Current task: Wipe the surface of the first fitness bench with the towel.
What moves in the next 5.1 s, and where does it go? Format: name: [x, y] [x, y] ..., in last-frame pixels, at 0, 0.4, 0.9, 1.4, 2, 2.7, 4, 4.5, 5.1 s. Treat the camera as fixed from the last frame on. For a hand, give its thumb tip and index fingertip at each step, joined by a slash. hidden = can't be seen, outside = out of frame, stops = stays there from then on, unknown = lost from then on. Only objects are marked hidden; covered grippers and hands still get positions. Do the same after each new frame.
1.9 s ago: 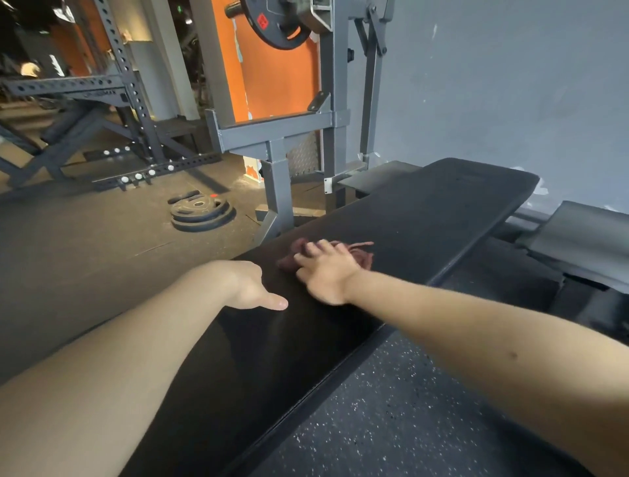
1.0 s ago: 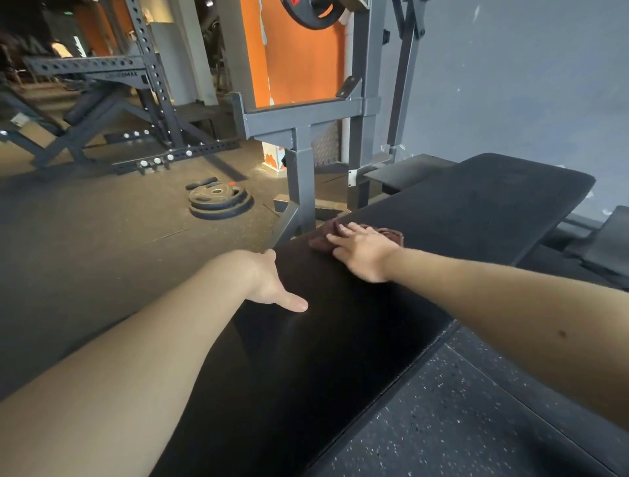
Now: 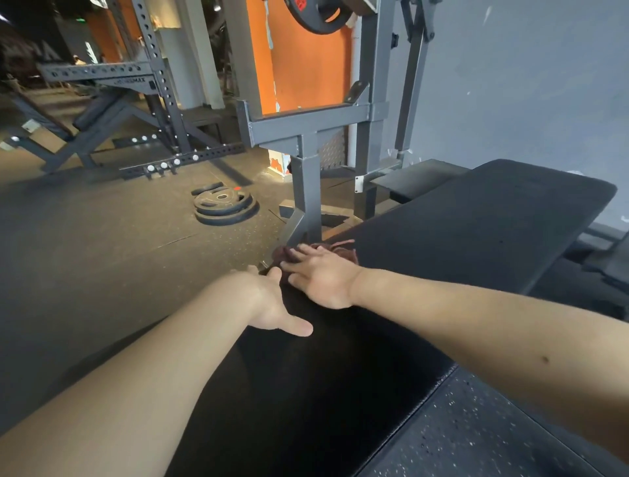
maroon towel: [314, 256] [375, 220] [307, 249] [364, 229] [428, 264] [474, 298] [508, 275] [500, 288] [530, 314]
left hand: [308, 327]/[275, 267] [307, 327]/[276, 267] [309, 328]/[274, 267] [307, 326]/[276, 264] [359, 321]/[342, 294] [435, 371]/[383, 313] [433, 372]/[391, 307] [458, 342]/[412, 305] [513, 305]/[484, 251]
right hand: [292, 271]/[284, 261] [363, 227]/[357, 222] [281, 261]/[277, 258] [343, 241]/[337, 231] [399, 272]/[396, 255] [461, 308]/[442, 297] [515, 283]/[493, 282] [519, 295]/[483, 299] [546, 282]/[514, 290]

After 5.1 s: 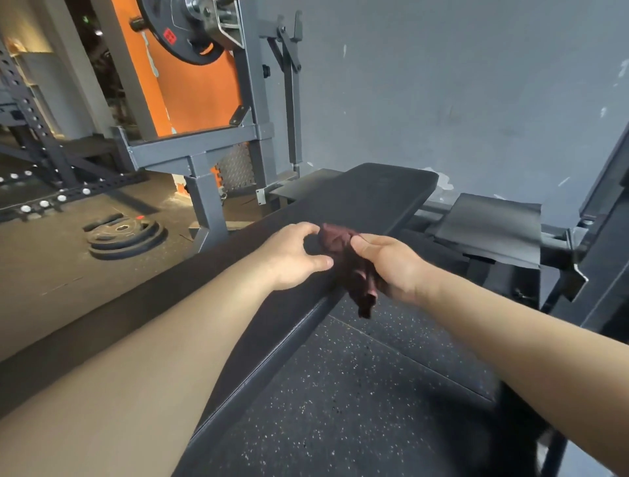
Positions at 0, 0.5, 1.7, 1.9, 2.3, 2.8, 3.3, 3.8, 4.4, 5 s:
maroon towel: [349, 264] [352, 268] [322, 246] [324, 246] [361, 230] [333, 232] [317, 240] [303, 237] [296, 233] [267, 234]
left hand: [334, 259]/[319, 227] [329, 224]/[323, 230] [278, 242]/[285, 244] [282, 244]/[283, 244] [294, 255]/[281, 246] [293, 263]/[276, 249] [290, 256]/[265, 241] [281, 257]/[262, 245] [265, 257]/[244, 241] [261, 259]/[232, 251]
right hand: [354, 239]/[337, 249] [372, 272]/[364, 267] [292, 259]/[302, 230] [301, 256]/[298, 234] [350, 235]/[347, 216] [328, 241]/[321, 227] [309, 256]/[298, 239] [296, 250]/[286, 235] [282, 244]/[275, 230] [259, 251]/[248, 239]

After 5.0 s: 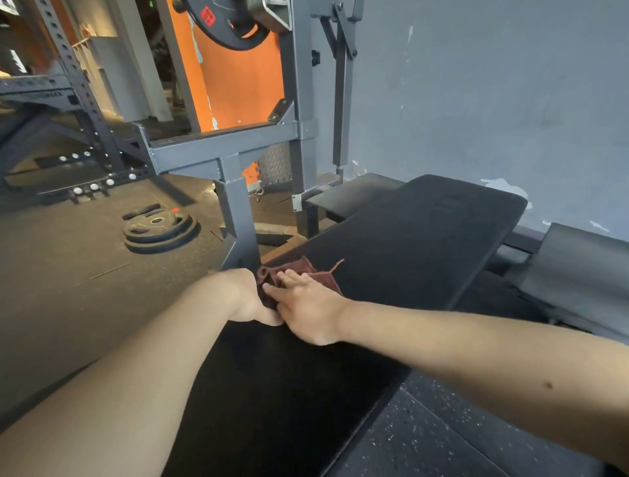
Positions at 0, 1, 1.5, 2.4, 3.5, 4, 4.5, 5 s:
maroon towel: [295, 279] [350, 224] [298, 252] [297, 268] [309, 290] [345, 286] [393, 275] [395, 285]
left hand: [283, 318]/[250, 297] [282, 317]/[254, 272] [282, 316]/[249, 272] [283, 318]/[246, 280] [267, 323]/[227, 298] [295, 337]/[258, 313] [300, 356]/[263, 315] [339, 378]/[294, 326]
right hand: [282, 304]/[271, 282] [339, 235]/[332, 221] [291, 261]/[278, 246] [279, 292]/[272, 272] [289, 311]/[282, 299] [319, 295]/[311, 287] [367, 285]/[364, 289] [387, 303]/[377, 296]

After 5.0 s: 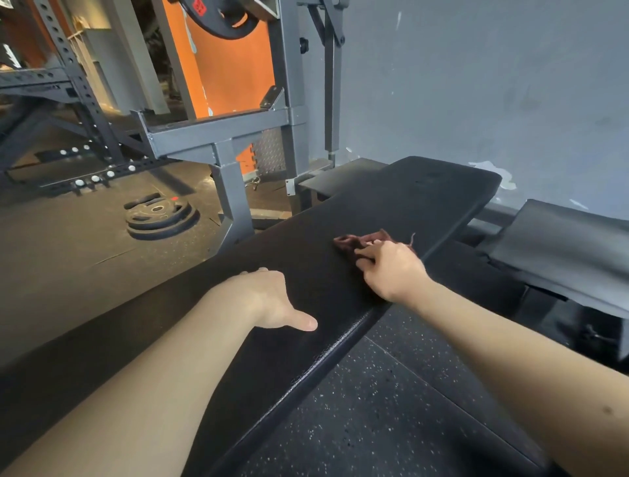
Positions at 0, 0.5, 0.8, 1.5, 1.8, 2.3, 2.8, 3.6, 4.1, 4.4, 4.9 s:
maroon towel: [369, 246] [357, 272] [396, 252] [354, 252] [287, 289] [171, 319] [305, 266] [403, 290] [387, 299] [411, 266] [417, 235]
left hand: [316, 319]/[280, 283] [315, 322]/[277, 281] [315, 322]/[279, 281] [332, 252]/[306, 219] [306, 242]/[291, 245] [161, 265]/[149, 283] [276, 243]/[296, 240] [290, 326]/[323, 304] [317, 327]/[323, 307] [336, 329]/[324, 309] [351, 298]/[329, 273]
right hand: [360, 261]/[354, 257] [350, 289]/[341, 279] [383, 268]/[378, 268] [368, 221]/[346, 233] [297, 225]/[278, 239] [182, 267]/[182, 275] [317, 222]/[305, 216] [388, 281]/[397, 264] [363, 305]/[386, 283] [386, 272]/[388, 261] [384, 251]/[378, 239]

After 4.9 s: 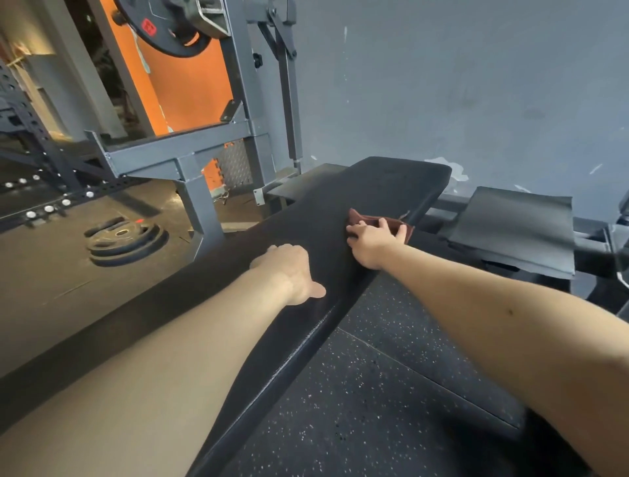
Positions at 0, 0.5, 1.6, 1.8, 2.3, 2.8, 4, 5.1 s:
maroon towel: [379, 225] [382, 215] [327, 229] [329, 223] [309, 225] [288, 230] [282, 209] [302, 210]
left hand: [323, 287]/[300, 268] [324, 292]/[287, 259] [295, 254]/[269, 241] [294, 258]/[271, 245] [283, 255]/[264, 246] [282, 256]/[249, 244] [282, 254]/[249, 255] [283, 251]/[246, 254]
right hand: [351, 243]/[345, 234] [352, 232]/[346, 223] [315, 245]/[301, 230] [324, 235]/[310, 223] [305, 241]/[290, 228] [273, 242]/[265, 234] [272, 182]/[276, 187] [278, 226]/[279, 213]

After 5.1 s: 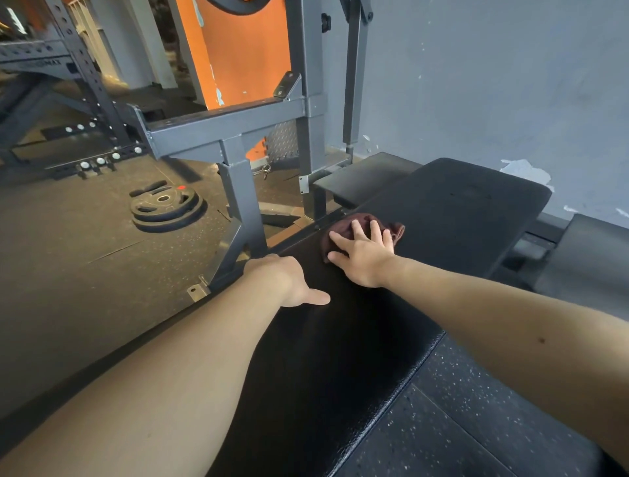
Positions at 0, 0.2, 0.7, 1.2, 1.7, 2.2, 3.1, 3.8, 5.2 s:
maroon towel: [360, 234] [360, 232] [322, 254] [314, 246] [347, 223] [358, 214] [344, 248] [383, 261] [467, 261]
left hand: [333, 293]/[288, 281] [332, 294]/[290, 284] [333, 295]/[290, 287] [331, 295]/[289, 283] [329, 295]/[295, 279] [328, 297]/[297, 271] [328, 297]/[294, 267] [361, 300]/[347, 273] [397, 330]/[357, 288]
right hand: [329, 252]/[331, 231] [317, 242]/[331, 219] [321, 262]/[308, 258] [307, 253]/[306, 253] [356, 235]/[332, 222] [368, 226]/[353, 217] [361, 262]/[330, 251] [389, 281]/[354, 263] [482, 286]/[454, 269]

